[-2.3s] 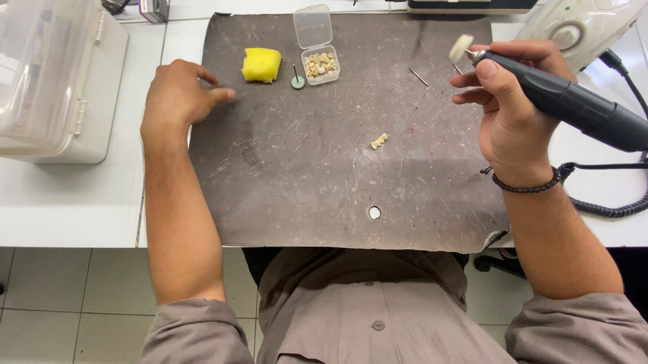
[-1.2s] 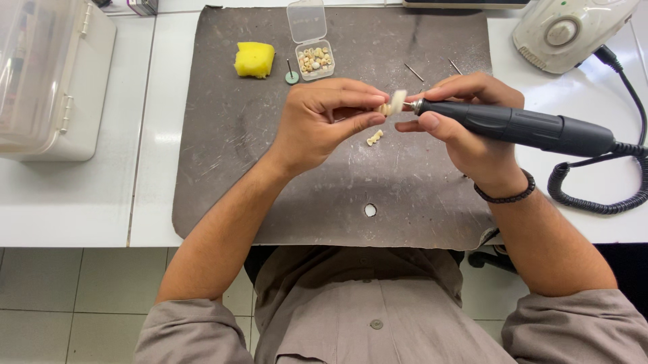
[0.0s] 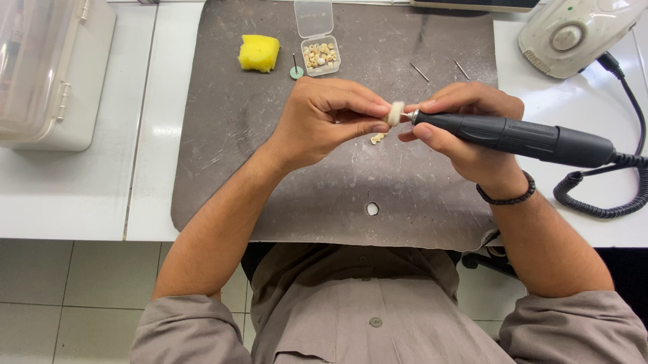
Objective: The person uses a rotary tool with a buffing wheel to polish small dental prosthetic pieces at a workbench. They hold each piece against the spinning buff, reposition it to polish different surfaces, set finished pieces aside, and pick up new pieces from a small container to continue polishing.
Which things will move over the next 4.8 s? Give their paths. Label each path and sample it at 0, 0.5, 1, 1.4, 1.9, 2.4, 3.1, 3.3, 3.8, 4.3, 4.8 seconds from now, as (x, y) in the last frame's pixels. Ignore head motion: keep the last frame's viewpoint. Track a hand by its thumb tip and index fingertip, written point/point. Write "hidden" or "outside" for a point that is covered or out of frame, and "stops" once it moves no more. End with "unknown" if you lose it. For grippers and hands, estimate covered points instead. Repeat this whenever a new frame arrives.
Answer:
right hand: (419, 129)/(426, 112) (419, 128)/(424, 111) (423, 123)/(429, 105) (420, 133)/(425, 113) (425, 130)/(432, 108) (422, 129)/(430, 107) (428, 125)/(437, 103) (428, 124)/(436, 103) (430, 127)/(440, 103) (438, 125)/(448, 103) (427, 130)/(437, 109)

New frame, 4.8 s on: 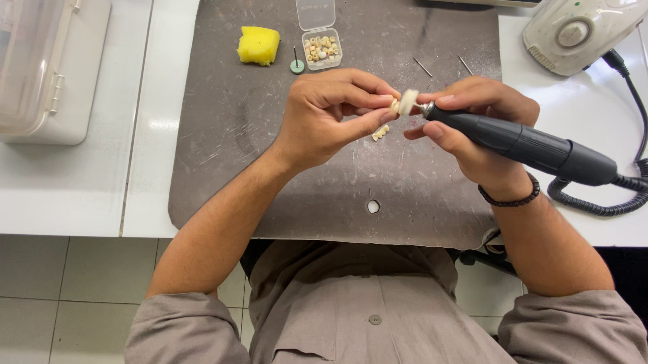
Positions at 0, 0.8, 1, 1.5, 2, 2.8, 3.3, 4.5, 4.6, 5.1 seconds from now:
black rotary handpiece with buffing wheel: (516, 142) (496, 144) (494, 144) (497, 143) (501, 143) (510, 143) (508, 147) (478, 169) (478, 170) (487, 162)
left hand: (385, 113)/(390, 104) (378, 117)/(386, 103) (376, 120)/(383, 105) (375, 122)/(383, 108) (376, 124)/(383, 111) (377, 124)/(385, 102) (376, 124)/(381, 110) (378, 114)/(386, 111) stops
right hand: (430, 128)/(440, 106) (413, 130)/(422, 108) (413, 126)/(422, 104) (415, 126)/(423, 104) (419, 124)/(426, 104) (433, 122)/(440, 101) (427, 130)/(437, 108) (410, 133)/(432, 111) (409, 135)/(431, 113) (417, 123)/(435, 102)

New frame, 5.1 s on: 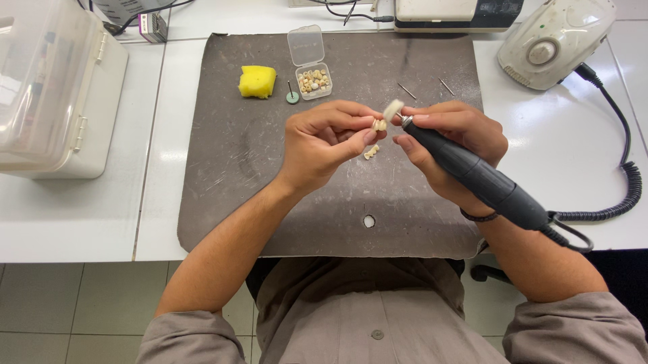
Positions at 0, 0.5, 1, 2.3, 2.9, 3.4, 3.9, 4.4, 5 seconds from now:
black rotary handpiece with buffing wheel: (473, 172) (481, 170) (478, 160) (445, 188) (448, 187) (449, 187) (456, 175) (473, 168) (457, 177)
left hand: (367, 134)/(371, 126) (369, 134)/(374, 121) (377, 138)/(378, 117) (378, 137)/(362, 83) (379, 137)/(359, 81) (379, 138)/(360, 82) (380, 137)/(367, 90) (377, 128)/(376, 107) (381, 136)/(368, 91)
right hand: (405, 139)/(419, 119) (404, 151)/(412, 133) (404, 144)/(411, 123) (382, 160)/(389, 139) (386, 156)/(395, 134) (386, 155)/(397, 134) (400, 137)/(413, 118) (407, 137)/(418, 116) (391, 150)/(403, 130)

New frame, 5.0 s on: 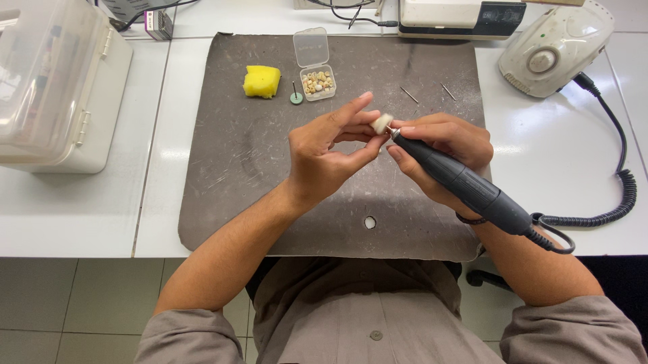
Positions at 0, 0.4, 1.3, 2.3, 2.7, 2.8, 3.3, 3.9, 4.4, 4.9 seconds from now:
black rotary handpiece with buffing wheel: (458, 180) (456, 183) (492, 152) (492, 151) (484, 161) (483, 160) (500, 159) (468, 148) (501, 118) (512, 118)
small ivory dental bridge piece: hidden hidden (378, 117) (389, 124) (389, 126) (389, 127) (386, 124) (395, 126) (426, 97) (430, 96)
left hand: (383, 139)/(372, 93) (382, 139)/(370, 91) (376, 128)/(379, 110) (382, 131)/(387, 119) (380, 131)/(386, 117) (380, 132)/(386, 118) (378, 135)/(379, 122) (397, 167)/(395, 122) unknown
right hand: (393, 152)/(405, 133) (388, 157)/(400, 136) (424, 128)/(430, 108) (423, 131)/(426, 115) (410, 141)/(419, 123) (413, 138)/(420, 121) (434, 130)/(434, 109) (407, 123)/(433, 97) (440, 93)/(465, 69) (447, 90)/(470, 74)

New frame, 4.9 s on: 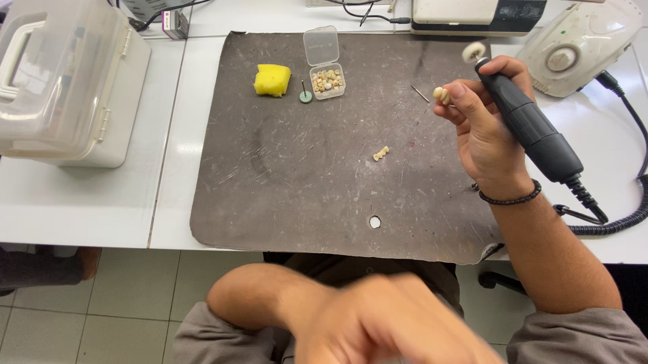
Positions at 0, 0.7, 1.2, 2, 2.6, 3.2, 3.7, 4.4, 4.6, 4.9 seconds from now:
black rotary handpiece with buffing wheel: (526, 119) (498, 134) (541, 128) (516, 166) (513, 167) (508, 172) (498, 180) (504, 179) (501, 179) (490, 188)
small ivory dental bridge piece: (441, 95) (411, 118) (410, 116) (409, 127) stops
left hand: outside (402, 129)/(408, 111) (400, 131)/(404, 118) (404, 135)/(402, 129) (402, 134)/(403, 122) (404, 135)/(403, 125) (403, 137)/(403, 128) (402, 134)/(404, 123) stops
right hand: (459, 90)/(483, 73) (429, 111)/(442, 81) (479, 97)/(462, 89) (448, 135)/(452, 121) (447, 137)/(453, 122) (436, 140)/(441, 127) (432, 143)/(444, 125) (440, 140)/(451, 123) (435, 139)/(446, 124) (423, 153)/(435, 137)

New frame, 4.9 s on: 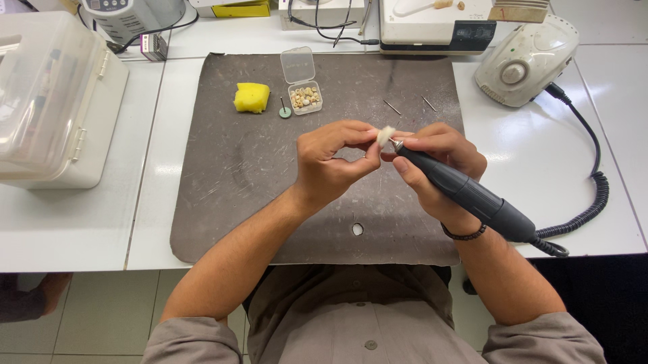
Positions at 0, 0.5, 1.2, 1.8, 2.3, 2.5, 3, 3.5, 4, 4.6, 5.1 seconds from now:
black rotary handpiece with buffing wheel: (463, 189) (476, 176) (481, 169) (474, 175) (470, 179) (469, 182) (465, 185) (474, 183) (468, 189) (469, 185) (492, 168)
right hand: (399, 160)/(409, 144) (412, 147)/(417, 132) (419, 142)/(422, 129) (409, 151)/(413, 136) (403, 156)/(407, 140) (402, 157)/(411, 138) (398, 160)/(409, 141) (410, 155)/(417, 137) (402, 165)/(410, 148) (402, 160)/(413, 142) (426, 146)/(428, 135)

